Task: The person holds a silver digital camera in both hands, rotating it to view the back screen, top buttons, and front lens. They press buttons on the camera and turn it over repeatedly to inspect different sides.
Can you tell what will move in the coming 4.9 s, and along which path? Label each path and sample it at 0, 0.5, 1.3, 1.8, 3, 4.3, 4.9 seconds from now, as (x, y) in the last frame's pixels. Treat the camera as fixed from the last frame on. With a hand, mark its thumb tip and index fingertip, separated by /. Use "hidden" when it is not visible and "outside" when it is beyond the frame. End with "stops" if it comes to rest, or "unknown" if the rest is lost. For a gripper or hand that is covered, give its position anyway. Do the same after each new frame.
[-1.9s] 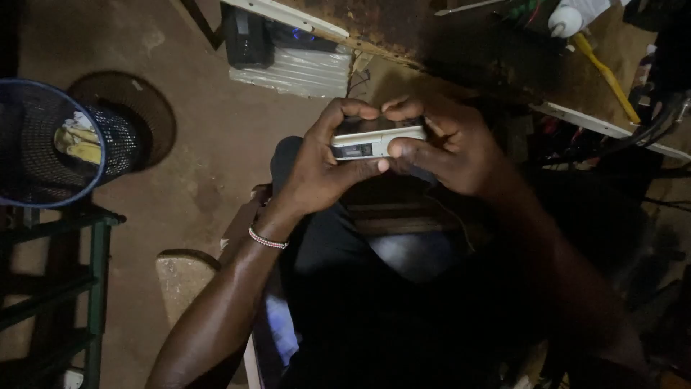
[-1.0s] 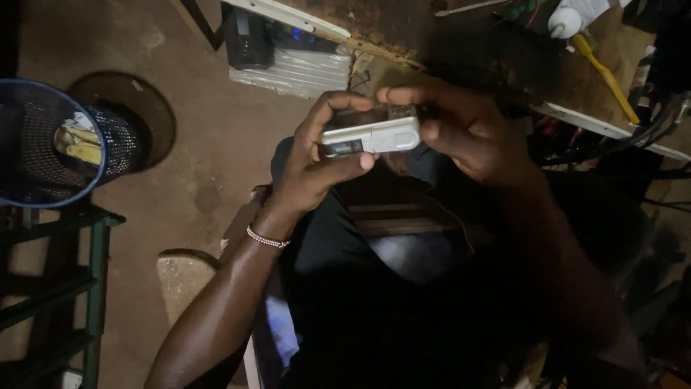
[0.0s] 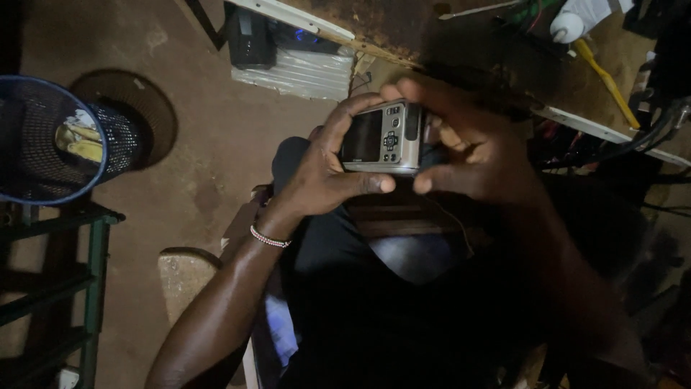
silver digital camera: (381, 137) (381, 140) (371, 178) (371, 181) (369, 182) (390, 138) (377, 141)
left hand: (392, 182)/(380, 98) (391, 182)/(384, 100) (399, 192)/(390, 124) (401, 193)/(397, 134) (395, 193)/(397, 133) (381, 147)/(391, 117) (377, 149)/(384, 122)
right hand: (413, 187)/(409, 88) (398, 175)/(403, 94) (362, 212)/(364, 156) (362, 210)/(364, 161) (365, 209)/(359, 163) (401, 134)/(388, 109) (394, 144)/(410, 133)

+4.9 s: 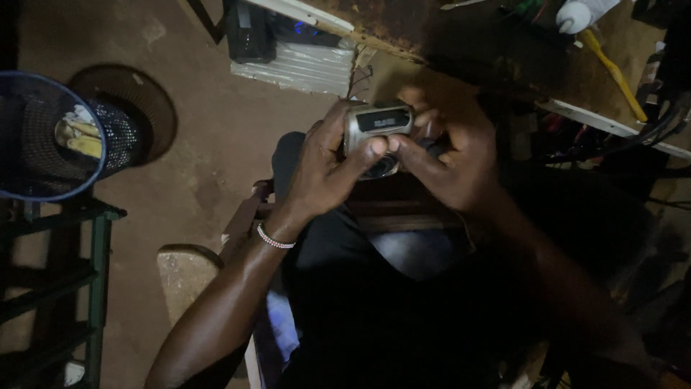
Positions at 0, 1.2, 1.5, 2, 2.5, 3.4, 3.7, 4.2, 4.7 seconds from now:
silver digital camera: (379, 135) (348, 140) (339, 139) (345, 133) (353, 145) (343, 131) (342, 136) (341, 138) (365, 144)
left hand: (378, 143)/(386, 115) (317, 104)/(357, 115) (300, 100)/(352, 107) (302, 100)/(370, 126) (337, 106)/(378, 126) (312, 105)/(339, 74) (283, 101)/(325, 83) (311, 88)/(339, 104) (316, 106)/(356, 109)
right hand: (396, 138)/(413, 126) (394, 139)/(383, 104) (354, 183)/(358, 110) (353, 176)/(358, 112) (346, 209)/(370, 94) (336, 192)/(359, 126) (336, 175)/(354, 134) (346, 173)/(355, 136) (346, 160)/(368, 121)

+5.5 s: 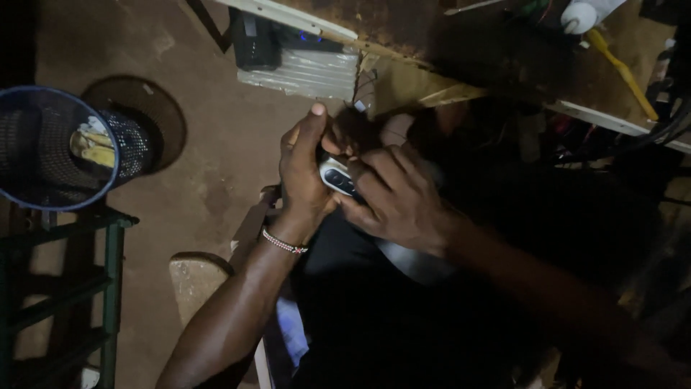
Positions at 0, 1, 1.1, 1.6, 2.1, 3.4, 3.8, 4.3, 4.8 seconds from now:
silver digital camera: (340, 178) (366, 152) (381, 126) (359, 155) (372, 156) (358, 141) (356, 149) (356, 147) (363, 147)
left hand: (320, 110)/(337, 150) (319, 98)/(342, 90) (320, 100)/(366, 101) (328, 102)/(348, 116) (358, 127)/(361, 114) (365, 162)/(351, 100) (391, 166)/(351, 107) (398, 170)/(342, 97) (359, 165)/(355, 111)
right hand: (336, 196)/(351, 169) (368, 172)/(378, 124) (377, 154)/(393, 107) (349, 171)/(359, 137) (351, 160)/(364, 128) (354, 164)/(375, 135) (367, 165)/(378, 144) (388, 178)/(375, 138) (361, 181)/(369, 121)

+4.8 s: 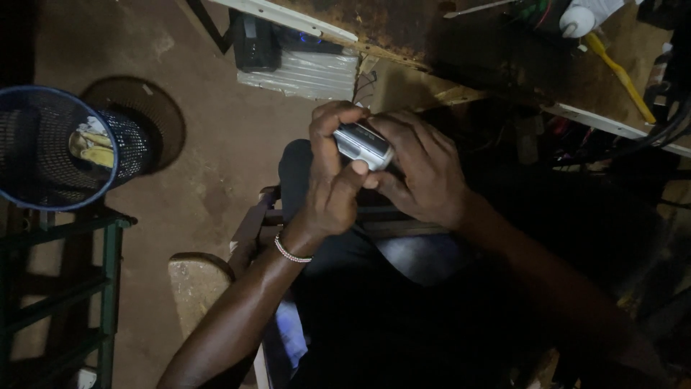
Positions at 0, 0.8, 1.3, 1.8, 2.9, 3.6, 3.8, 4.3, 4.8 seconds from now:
silver digital camera: (363, 146) (380, 161) (364, 176) (362, 186) (383, 140) (380, 140) (382, 141) (378, 142) (386, 143)
left hand: (359, 164)/(355, 110) (375, 186)/(381, 129) (333, 128)/(375, 158) (347, 129)/(374, 169) (375, 134)/(385, 124) (403, 151)/(382, 124) (387, 141)/(382, 127) (400, 148)/(380, 130) (353, 124)/(383, 128)
right hand: (361, 180)/(369, 120) (367, 196)/(397, 149) (345, 196)/(386, 170) (344, 208)/(382, 177) (426, 110)/(413, 162) (407, 109)/(404, 151) (415, 107)/(398, 151) (411, 111)/(400, 154) (417, 107)/(395, 157)

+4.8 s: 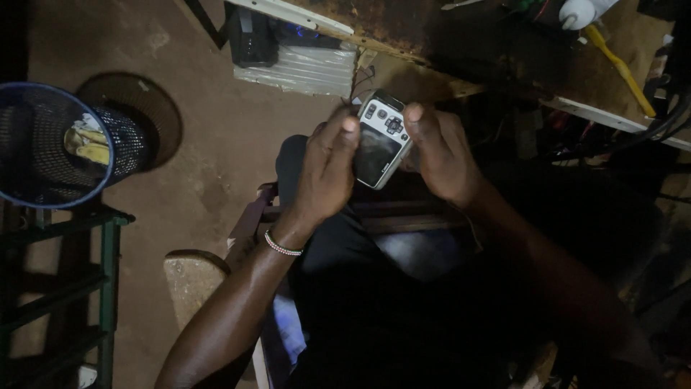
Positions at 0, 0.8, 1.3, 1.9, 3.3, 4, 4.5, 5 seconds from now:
silver digital camera: (381, 139) (384, 134) (384, 132) (396, 108) (393, 116) (390, 119) (380, 126) (370, 128)
left hand: (348, 121)/(378, 124) (379, 131)/(386, 99) (339, 121)/(380, 120) (396, 154)/(373, 85) (359, 129)/(381, 102) (367, 131)/(374, 93) (370, 128)/(376, 106) (394, 139)/(369, 121)
right hand: (412, 103)/(391, 153) (424, 96)/(402, 142) (420, 102)/(404, 144) (452, 78)/(427, 124) (446, 89)/(406, 111) (445, 100)/(408, 126) (423, 109)/(393, 150) (414, 103)/(397, 141)

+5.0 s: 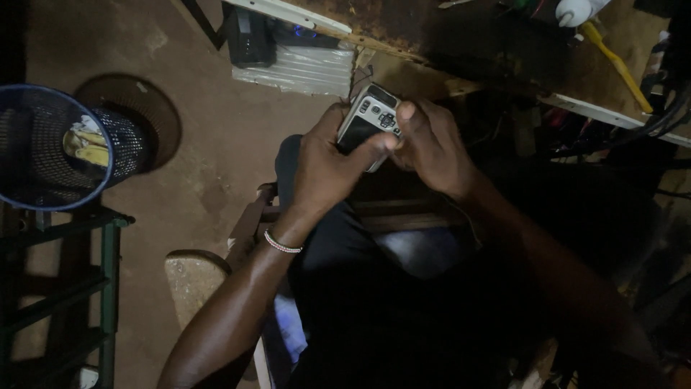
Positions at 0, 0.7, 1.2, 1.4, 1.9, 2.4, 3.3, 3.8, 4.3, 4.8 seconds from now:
left hand: (394, 135)/(370, 118) (337, 110)/(368, 138) (389, 127)/(374, 120) (345, 110)/(369, 133) (367, 113)/(369, 130) (407, 142)/(377, 123) (367, 109)/(374, 121) (402, 136)/(376, 118) (350, 116)/(374, 118) (413, 160)/(371, 114)

